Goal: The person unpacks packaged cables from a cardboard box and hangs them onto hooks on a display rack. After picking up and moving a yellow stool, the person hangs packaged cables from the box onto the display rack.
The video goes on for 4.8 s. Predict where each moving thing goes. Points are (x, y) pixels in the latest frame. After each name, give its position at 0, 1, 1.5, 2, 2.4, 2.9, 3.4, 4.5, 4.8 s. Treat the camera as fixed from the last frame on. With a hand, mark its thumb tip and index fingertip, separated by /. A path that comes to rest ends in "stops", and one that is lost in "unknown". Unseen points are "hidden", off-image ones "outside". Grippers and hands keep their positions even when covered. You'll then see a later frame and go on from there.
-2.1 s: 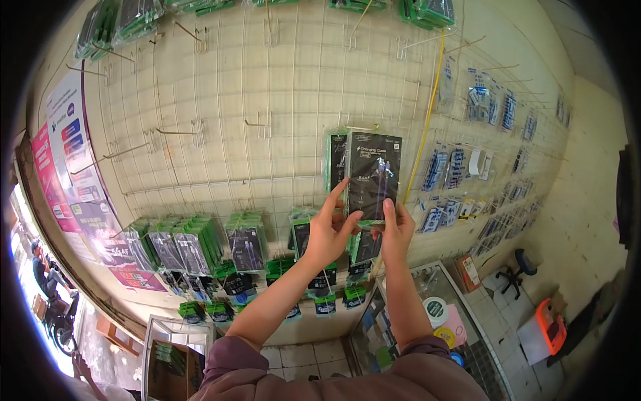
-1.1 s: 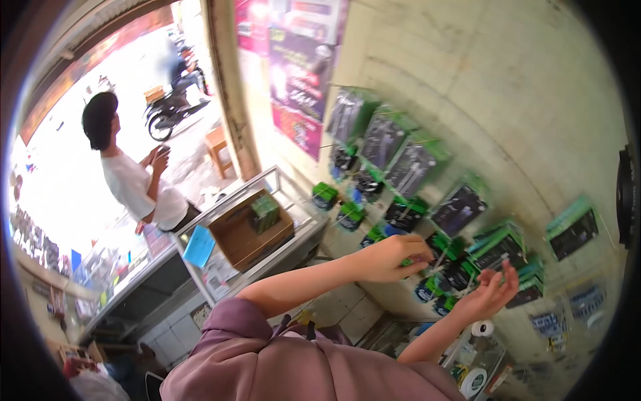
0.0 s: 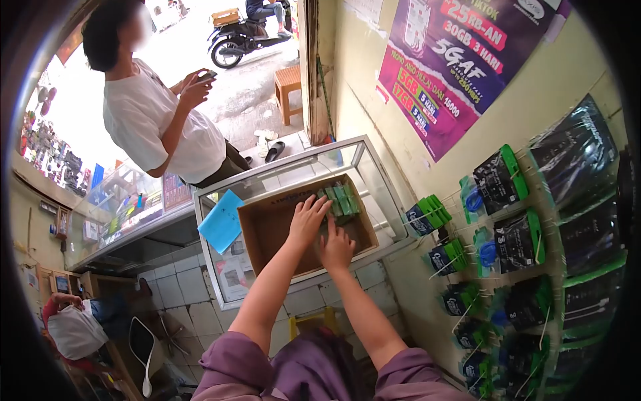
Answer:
black and green cable pack (purple cable picture): (324, 208) (306, 308) (477, 396) hidden hidden hidden hidden hidden hidden
black and green cable pack (purple cable picture): hidden hidden hidden hidden hidden hidden hidden (336, 209) (322, 215)
left hand: (319, 217)/(328, 199) (299, 291)/(296, 275) outside/(473, 392) unknown
right hand: (323, 239)/(331, 218) (329, 324)/(334, 294) outside/(472, 384) unknown

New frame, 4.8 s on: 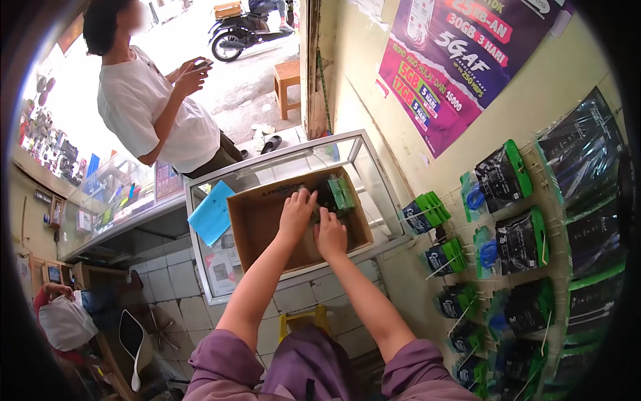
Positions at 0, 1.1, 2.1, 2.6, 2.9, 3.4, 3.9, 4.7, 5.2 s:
black and green cable pack (purple cable picture): (314, 208) (449, 388) hidden hidden hidden hidden hidden hidden hidden
black cable pack (white cable picture): hidden hidden hidden hidden hidden hidden hidden (328, 202) (303, 229)
left hand: (307, 211)/(316, 193) outside/(471, 367) unknown
right hand: (317, 227)/(322, 210) outside/(431, 389) unknown

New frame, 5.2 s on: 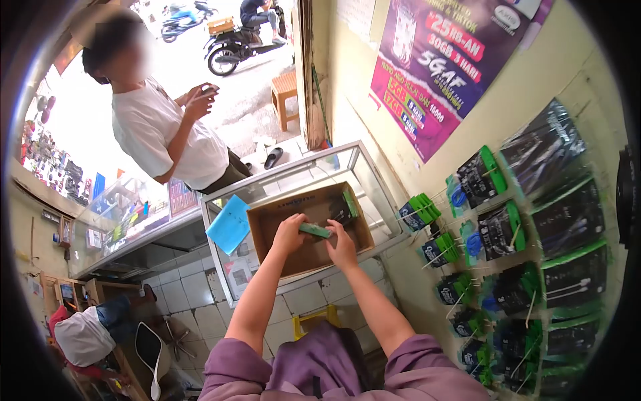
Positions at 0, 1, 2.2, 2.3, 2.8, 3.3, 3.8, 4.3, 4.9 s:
black cable pack (white cable picture): (314, 233) (477, 375) hidden hidden hidden hidden hidden hidden hidden
black and green cable pack (white cable picture): (346, 207) (346, 207) (346, 207) (346, 207) (346, 207) (346, 207) (347, 208) (327, 215) (360, 274)
left hand: (307, 236)/(306, 223) outside/(485, 369) unknown
right hand: (324, 241)/(330, 223) (468, 392)/(466, 383) unknown

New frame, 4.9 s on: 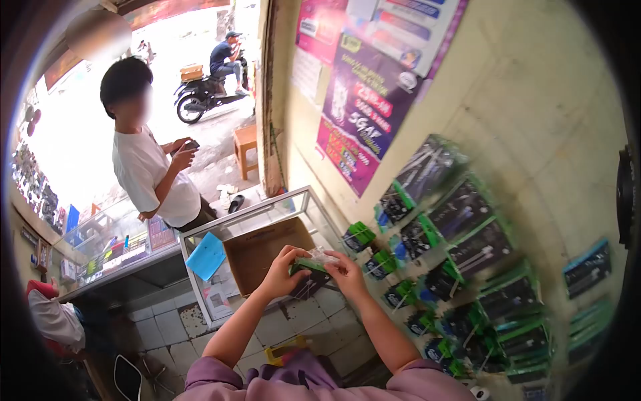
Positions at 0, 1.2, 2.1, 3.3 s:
black and green cable pack (white cable picture): (311, 276) (553, 339) (587, 297) (585, 275)

